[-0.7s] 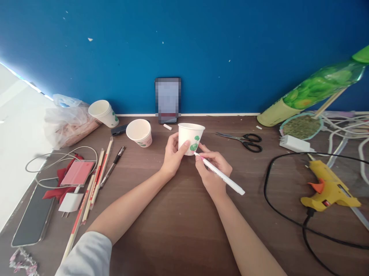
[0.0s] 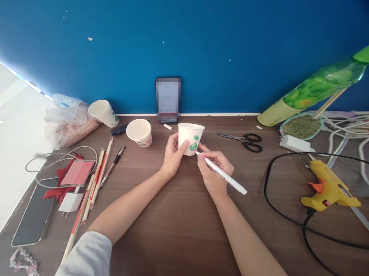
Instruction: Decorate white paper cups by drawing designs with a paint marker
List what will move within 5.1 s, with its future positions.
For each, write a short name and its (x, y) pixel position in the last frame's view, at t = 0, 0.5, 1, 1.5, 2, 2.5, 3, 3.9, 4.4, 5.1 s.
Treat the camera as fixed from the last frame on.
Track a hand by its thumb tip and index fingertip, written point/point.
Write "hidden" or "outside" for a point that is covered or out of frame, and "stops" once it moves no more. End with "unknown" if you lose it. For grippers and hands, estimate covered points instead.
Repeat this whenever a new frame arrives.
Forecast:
left hand: (189, 140)/(184, 134) (187, 139)/(183, 135) (183, 136)/(185, 137) (183, 136)/(184, 137) (183, 136)/(185, 137) (183, 136)/(185, 137) (181, 135)/(188, 138) stops

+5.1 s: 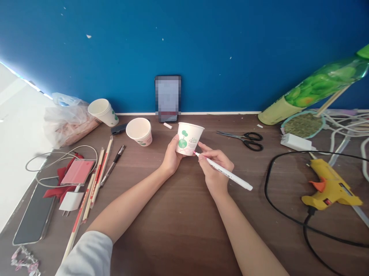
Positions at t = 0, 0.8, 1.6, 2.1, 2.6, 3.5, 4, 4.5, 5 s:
white paper cup with green print: (189, 139) (197, 133) (197, 133) (197, 133) (195, 132) (198, 134) stops
left hand: (180, 133)/(190, 136) (193, 142)/(196, 136) (194, 141)/(196, 136) (194, 142)/(196, 137) (191, 140)/(195, 136) (188, 137)/(192, 134) (191, 140)/(192, 130) (193, 142)/(192, 129) (193, 143)/(191, 129)
right hand: (199, 155)/(201, 157) (206, 151)/(209, 153) (202, 150)/(205, 152) (204, 150)/(206, 152) (204, 150)/(206, 152) (206, 151)/(207, 153) (201, 152)/(204, 152) stops

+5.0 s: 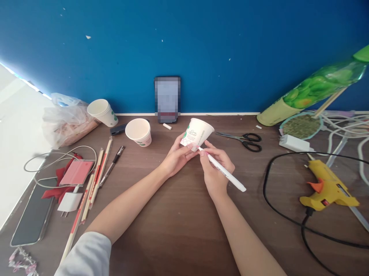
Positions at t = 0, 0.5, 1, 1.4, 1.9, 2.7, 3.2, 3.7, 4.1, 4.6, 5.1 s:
left hand: (193, 144)/(190, 129) (192, 143)/(190, 130) (191, 142)/(190, 130) (191, 142)/(191, 131) (190, 142)/(191, 133) (188, 139)/(192, 135) (182, 134)/(194, 135) (188, 138)/(194, 135) stops

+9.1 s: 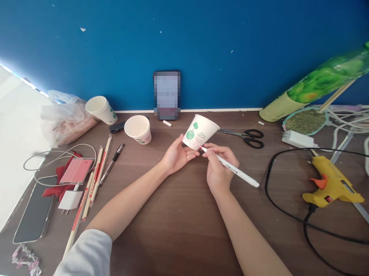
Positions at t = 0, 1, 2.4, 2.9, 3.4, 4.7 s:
left hand: (183, 135)/(196, 135) (183, 135)/(195, 136) (194, 141)/(199, 139) (195, 142)/(199, 140) (194, 140)/(201, 139) (190, 137)/(200, 140)

